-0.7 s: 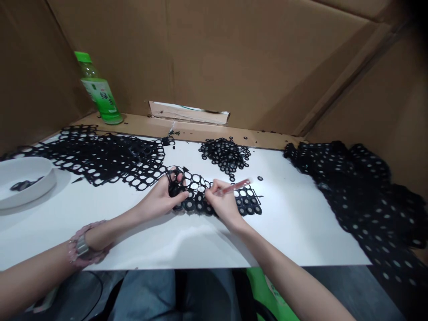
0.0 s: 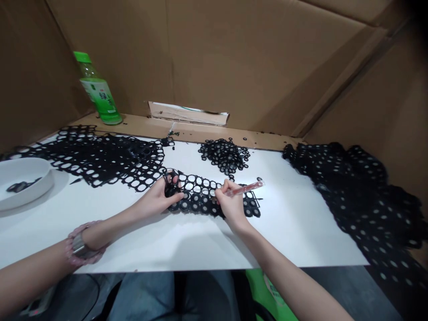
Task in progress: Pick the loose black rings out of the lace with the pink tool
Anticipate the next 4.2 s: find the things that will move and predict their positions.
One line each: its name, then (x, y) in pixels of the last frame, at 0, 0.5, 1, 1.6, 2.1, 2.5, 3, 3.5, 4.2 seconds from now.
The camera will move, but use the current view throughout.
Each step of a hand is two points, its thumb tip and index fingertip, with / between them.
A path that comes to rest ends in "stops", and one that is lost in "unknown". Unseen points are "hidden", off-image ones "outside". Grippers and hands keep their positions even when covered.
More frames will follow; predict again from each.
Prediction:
black lace strip with rings: (209, 197) (207, 197) (205, 196) (205, 195) (203, 194) (200, 193) (200, 193) (197, 188) (194, 193)
left hand: (185, 192)/(177, 186) (187, 191)/(178, 184) (183, 190)/(173, 184) (182, 188)/(172, 182) (183, 187)/(170, 181) (180, 186)/(166, 179) (173, 187)/(163, 179) (180, 182)/(162, 174) (169, 186)/(161, 180)
right hand: (219, 194)/(226, 197) (217, 194)/(224, 197) (221, 192)/(228, 194) (221, 194)/(228, 197) (219, 195)/(226, 199) (217, 195)/(225, 200) (224, 194)/(230, 197) (219, 195)/(227, 201) (230, 194)/(236, 199)

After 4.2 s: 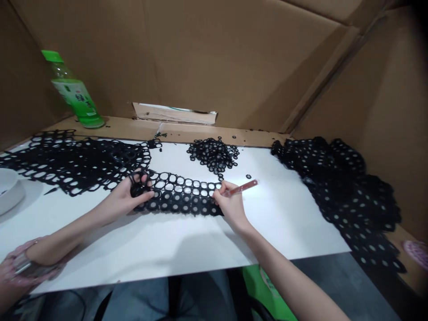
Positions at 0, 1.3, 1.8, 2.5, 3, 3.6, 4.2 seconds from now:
pink pick tool: (239, 189) (245, 190) (246, 189) (243, 191) (247, 190) (248, 192) (241, 194)
black lace strip with rings: (181, 195) (181, 200) (179, 208) (179, 208) (180, 210) stops
left hand: (154, 189)/(146, 184) (145, 198)/(134, 195) (209, 207)/(196, 192) (206, 199)/(199, 199) (205, 198)/(204, 194) (214, 205)/(203, 206) (217, 204)/(204, 205)
right hand: (218, 194)/(224, 198) (224, 186)/(235, 192) (223, 187)/(232, 197) (222, 194)/(229, 199) (225, 190)/(234, 197) (228, 195)/(235, 200) (224, 195)/(231, 202)

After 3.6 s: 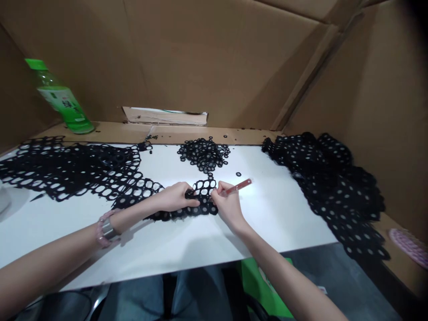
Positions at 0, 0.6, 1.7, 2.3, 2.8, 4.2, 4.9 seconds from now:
pink pick tool: (234, 189) (227, 191) (225, 200) (245, 191) (236, 192) (228, 199) (204, 208)
black lace strip with rings: (167, 212) (166, 212) (165, 214) (168, 213) (169, 209) (154, 217) (150, 211)
left hand: (201, 203)/(191, 205) (203, 202)/(191, 204) (198, 204)/(186, 204) (197, 200)/(186, 202) (178, 206)/(175, 193) (157, 201)/(161, 199) (152, 186)/(155, 190)
right hand: (215, 193)/(221, 198) (211, 193)/(218, 199) (210, 198)/(216, 205) (224, 179)/(228, 191) (203, 197)/(217, 191) (203, 178)/(204, 180) (171, 195)/(175, 205)

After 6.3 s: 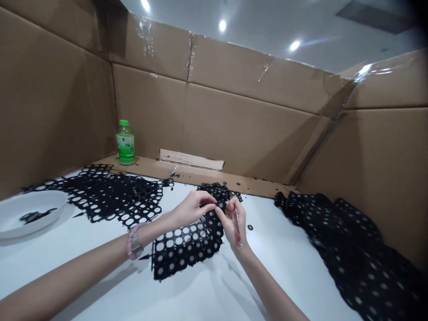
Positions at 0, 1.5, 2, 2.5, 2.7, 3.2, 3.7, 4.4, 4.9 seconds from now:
pink pick tool: (237, 225) (250, 224) (257, 218) (259, 217) (262, 218) (256, 223) (260, 219) (252, 219) (253, 230)
black lace strip with rings: (189, 245) (191, 240) (198, 230) (212, 226) (211, 227) (216, 231) (217, 223) (215, 216) (223, 219)
left hand: (218, 206)/(218, 207) (229, 208)/(215, 216) (227, 197)/(224, 201) (228, 183)/(229, 179) (231, 196)/(228, 202) (228, 205)/(223, 216) (224, 191)/(225, 190) (225, 202)/(226, 200) (225, 211)/(214, 214)
right hand: (216, 205)/(232, 211) (229, 209)/(238, 213) (241, 206)/(248, 209) (239, 207)/(244, 207) (241, 206)/(248, 205) (235, 207)/(248, 210) (241, 208)/(248, 205) (230, 211)/(235, 206) (227, 210)/(235, 204)

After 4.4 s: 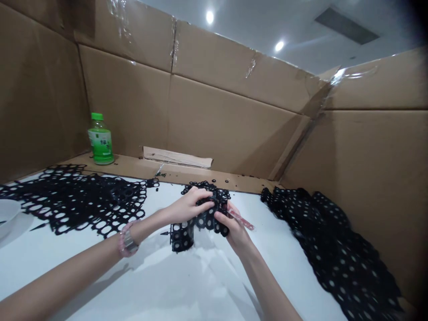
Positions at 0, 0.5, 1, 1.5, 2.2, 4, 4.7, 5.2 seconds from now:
pink pick tool: (240, 219) (241, 230) (237, 225) (248, 223) (242, 218) (261, 220) (256, 220) (255, 220)
black lace strip with rings: (203, 218) (210, 221) (207, 221) (211, 215) (211, 216) (226, 216) (230, 212) (230, 211)
left hand: (213, 203)/(214, 201) (213, 213)/(201, 217) (200, 185)/(194, 193) (210, 190)/(204, 198) (210, 191)/(205, 203) (210, 175)/(208, 180) (229, 203)/(224, 206) (230, 206)/(224, 203)
right hand: (218, 213)/(223, 207) (215, 212)/(223, 205) (219, 215)/(225, 210) (227, 208)/(234, 201) (225, 208)/(231, 203) (241, 206)/(241, 201) (234, 205)/(239, 197) (232, 204)/(234, 200)

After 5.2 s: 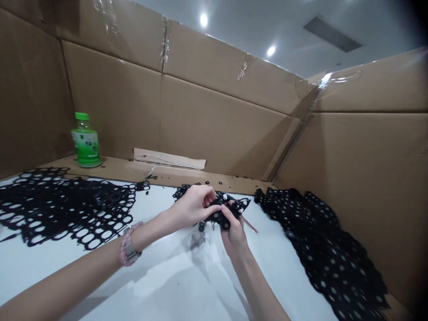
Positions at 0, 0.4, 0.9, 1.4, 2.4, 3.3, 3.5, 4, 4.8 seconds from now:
black lace strip with rings: (221, 214) (225, 211) (211, 224) (219, 216) (219, 212) (226, 215) (225, 210) (215, 216) (216, 210)
left hand: (221, 208)/(215, 205) (216, 205)/(217, 208) (199, 191)/(201, 189) (215, 209)/(209, 213) (210, 192)/(207, 196) (220, 211)/(215, 212) (217, 207)/(214, 208) (204, 185)/(204, 191) (214, 195)/(211, 197)
right hand: (223, 206)/(225, 202) (224, 207)/(227, 204) (220, 212)/(220, 211) (225, 206)/(226, 205) (223, 208)/(231, 204) (225, 208)/(229, 204) (220, 208)/(226, 202) (226, 212)/(231, 208) (219, 208)/(227, 199)

